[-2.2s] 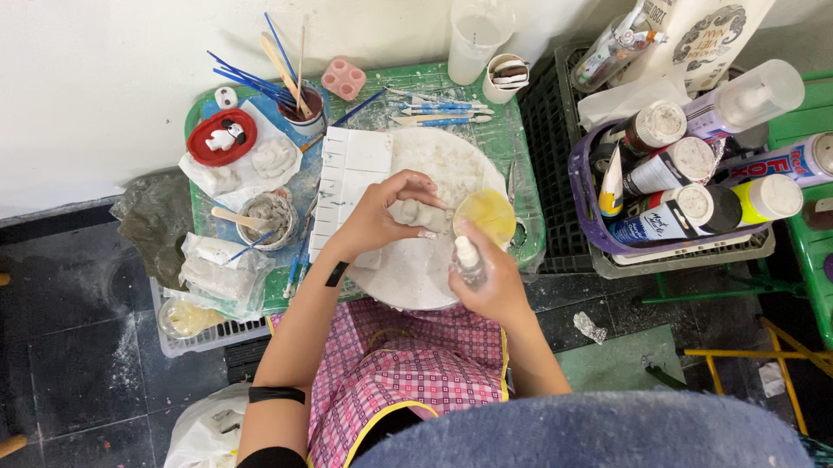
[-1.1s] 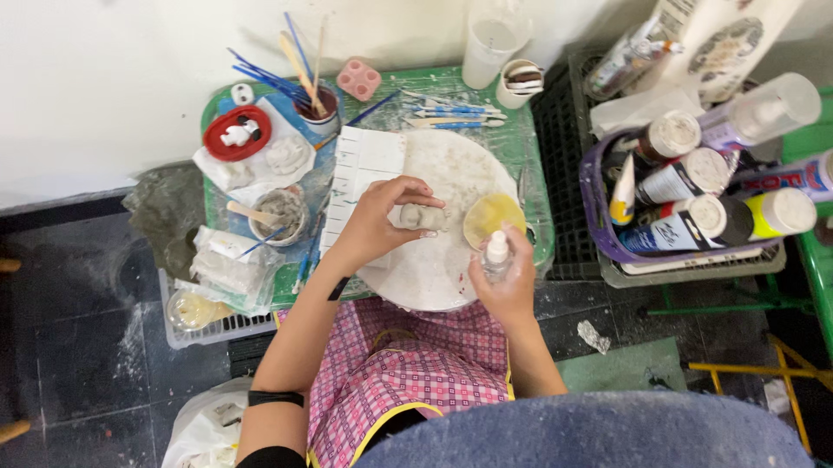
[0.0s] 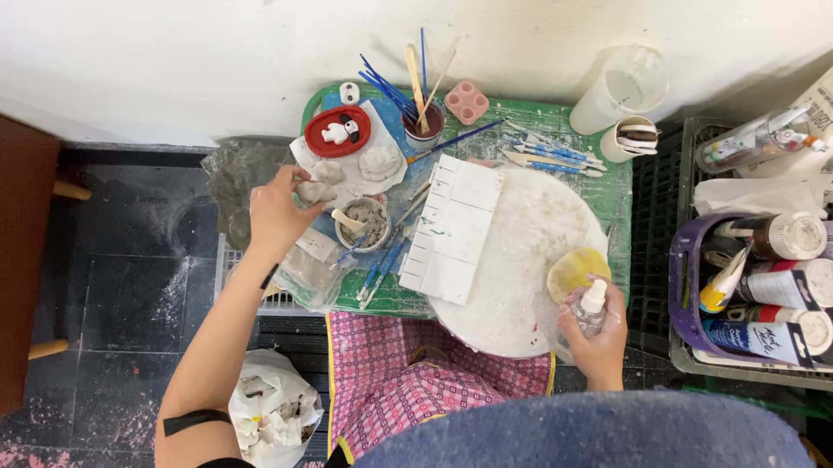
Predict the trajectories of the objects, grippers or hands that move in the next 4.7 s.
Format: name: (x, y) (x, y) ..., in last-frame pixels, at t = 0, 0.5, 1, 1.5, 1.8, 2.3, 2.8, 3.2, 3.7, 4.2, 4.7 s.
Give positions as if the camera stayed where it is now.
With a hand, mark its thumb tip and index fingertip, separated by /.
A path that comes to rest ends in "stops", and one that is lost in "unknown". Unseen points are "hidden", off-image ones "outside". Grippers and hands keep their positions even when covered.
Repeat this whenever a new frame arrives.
small grey clay figure: (316, 192) (327, 197) (329, 196) (343, 189) stops
flat round sculpted clay piece: (377, 162) (377, 162) (377, 162) (377, 162) (377, 162) (385, 166) (381, 148) (444, 218) (551, 309) (541, 324) (573, 306)
small clear spray bottle: (590, 309) (583, 309) (584, 307) (578, 305) (579, 311) (579, 308) (592, 310) (597, 304) (641, 270) (641, 284) (658, 216)
round yellow sponge: (578, 276) (574, 275) (574, 274) (577, 275) (581, 278) (583, 278) (585, 277) (585, 278) (613, 242) (615, 255) (628, 208)
white rectangular palette box: (452, 229) (452, 229) (452, 229) (452, 229) (452, 229) (452, 229) (452, 229) (452, 229) (452, 229) (477, 226) (582, 224)
left hand: (326, 204)/(305, 177) (334, 208)/(320, 187) (329, 216)/(315, 182) (324, 172)/(320, 155) (370, 187)/(373, 149) (378, 190)/(370, 154) (354, 157)/(370, 124) (414, 238)/(426, 186) (520, 328)/(536, 283) (488, 334)/(555, 277) (474, 321)/(471, 250)
right hand: (563, 310)/(590, 278) (559, 310)/(584, 279) (559, 311)/(583, 277) (554, 307)/(579, 273) (554, 310)/(582, 276) (552, 310)/(579, 275) (566, 311)/(596, 277) (568, 311)/(603, 276) (612, 261)/(642, 245) (613, 272)/(642, 258) (631, 215)/(654, 207)

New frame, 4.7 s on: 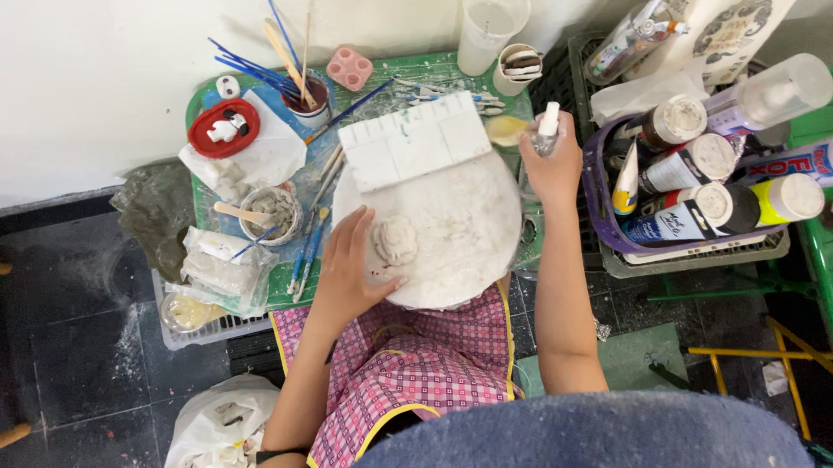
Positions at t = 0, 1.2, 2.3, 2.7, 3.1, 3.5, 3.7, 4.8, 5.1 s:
small clear spray bottle: (545, 131) (505, 271) (490, 268) (518, 273) (515, 277) (497, 292) (500, 294) (497, 273) (505, 269)
round yellow sponge: (508, 130) (511, 158) stops
white rectangular palette box: (415, 140) (415, 140) (415, 140) (415, 140) (415, 140) (415, 140) (415, 140) (369, 252) (376, 262)
left hand: (400, 280)/(372, 213) (418, 274)/(394, 227) (387, 257)/(378, 226) (397, 264)/(388, 233) (397, 264)/(390, 234) (362, 265)/(355, 240) (351, 258)/(342, 236) (395, 288)/(391, 260) (424, 284)/(416, 245)
right hand: (523, 138)/(540, 125) (486, 277)/(506, 246) (474, 268)/(467, 234) (499, 273)/(502, 241) (497, 277)/(502, 248) (482, 283)/(484, 265) (486, 283)/(491, 269) (483, 261)/(496, 247) (488, 257)/(505, 243)

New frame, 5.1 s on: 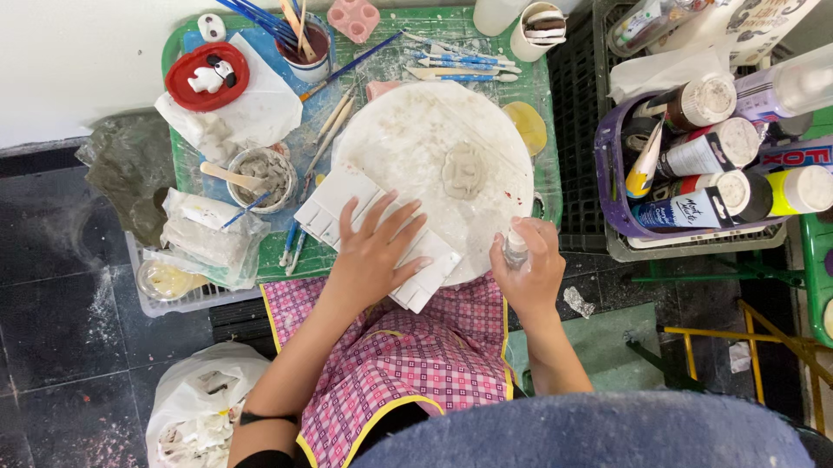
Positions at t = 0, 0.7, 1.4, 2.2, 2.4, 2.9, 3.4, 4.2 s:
small clear spray bottle: (515, 250) (517, 247) (530, 238) (521, 246) (521, 235) (516, 228) (492, 228) (483, 254)
white rectangular palette box: (377, 238) (376, 236) (376, 236) (357, 210) (360, 218) (421, 260) (404, 100) (404, 100)
left hand: (427, 262)/(419, 220) (441, 252)/(426, 206) (442, 251)/(425, 205) (441, 250)/(420, 199) (446, 254)/(421, 203) (472, 261)/(437, 207) (369, 245)/(361, 206) (361, 268)/(366, 248)
right hand: (497, 236)/(519, 223) (499, 235)/(521, 221) (512, 225)/(539, 206) (505, 236)/(523, 211) (504, 226)/(525, 198) (497, 216)/(514, 190) (475, 218)/(477, 197) (465, 242)/(468, 228)

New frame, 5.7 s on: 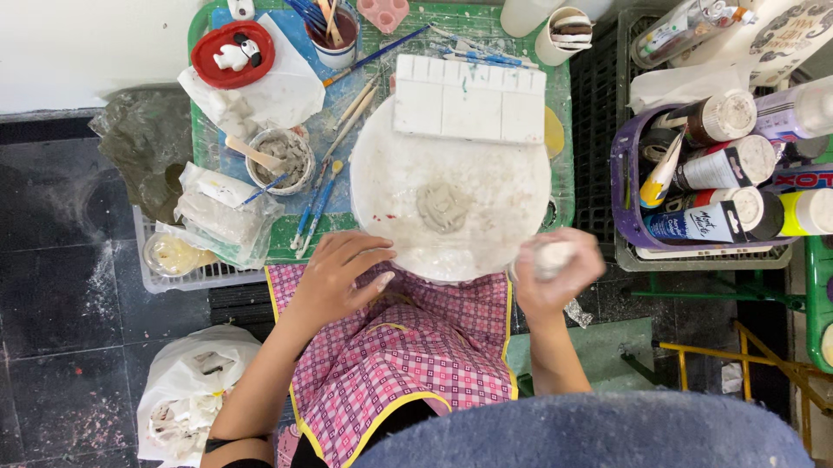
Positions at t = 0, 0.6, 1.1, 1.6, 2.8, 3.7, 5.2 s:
small clear spray bottle: (551, 260) (389, 269) (253, 256) (322, 231) (324, 216) stops
thin blue paintbrush: (264, 189) (264, 189) (264, 189) (307, 122) (486, 274) (535, 221) (515, 160)
left hand: (388, 276)/(389, 254) (396, 280)/(377, 244) (286, 250)/(248, 239) (340, 237)/(313, 216) (389, 263)/(389, 243) (393, 267)/(394, 248) (387, 276)/(385, 253)
right hand: (525, 250)/(558, 242) (385, 308)/(412, 263) (271, 216)/(250, 180) (294, 121)/(298, 116) (485, 270)/(488, 269) (542, 210)/(531, 211) (512, 142)/(506, 145)

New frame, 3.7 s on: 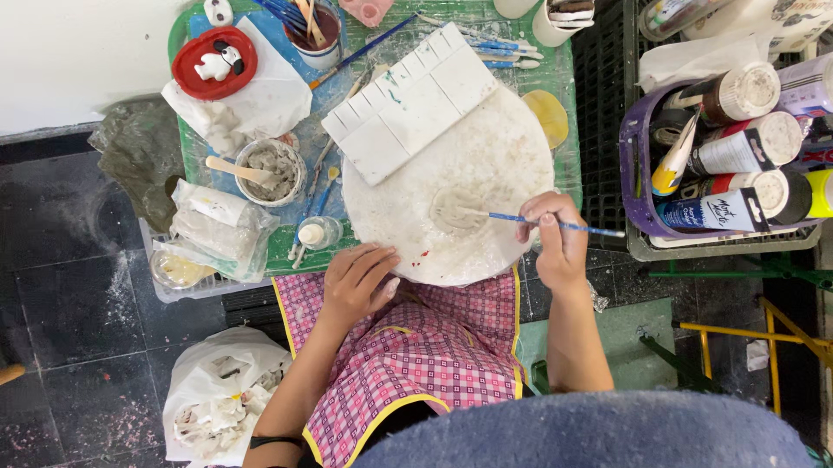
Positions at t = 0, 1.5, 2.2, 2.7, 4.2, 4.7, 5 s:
thin blue paintbrush: (540, 222) (518, 158) (514, 168) (536, 164) (532, 193) (510, 210) (501, 216)
left hand: (395, 277)/(394, 258) (389, 286)/(385, 264) (384, 275)/(376, 252) stops
right hand: (545, 214)/(534, 215) (512, 143)/(505, 146) (509, 154)/(504, 155) (528, 152)/(521, 153) (520, 189)/(518, 181) (499, 206)/(496, 200) (490, 212)/(486, 204)

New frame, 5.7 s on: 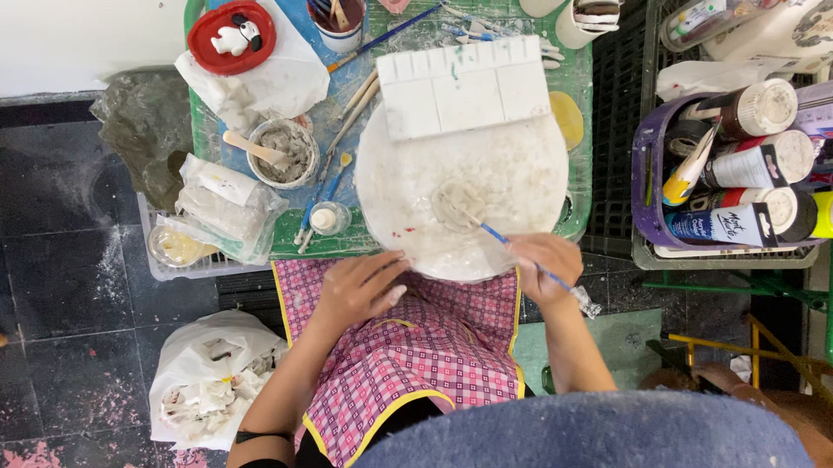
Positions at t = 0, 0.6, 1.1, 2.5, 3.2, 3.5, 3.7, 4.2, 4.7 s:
thin blue paintbrush: (521, 252) (544, 258) (536, 254) (557, 250) (555, 242) (552, 240) (542, 244) (540, 244) (523, 262)
right hand: (522, 247)/(513, 247) (554, 256)/(537, 253) (547, 256)/(533, 250) (568, 249)/(553, 242) (558, 234)/(541, 233) (551, 231)/(537, 235) (545, 237)/(534, 240) (542, 235)/(533, 235) (522, 259)/(521, 254)

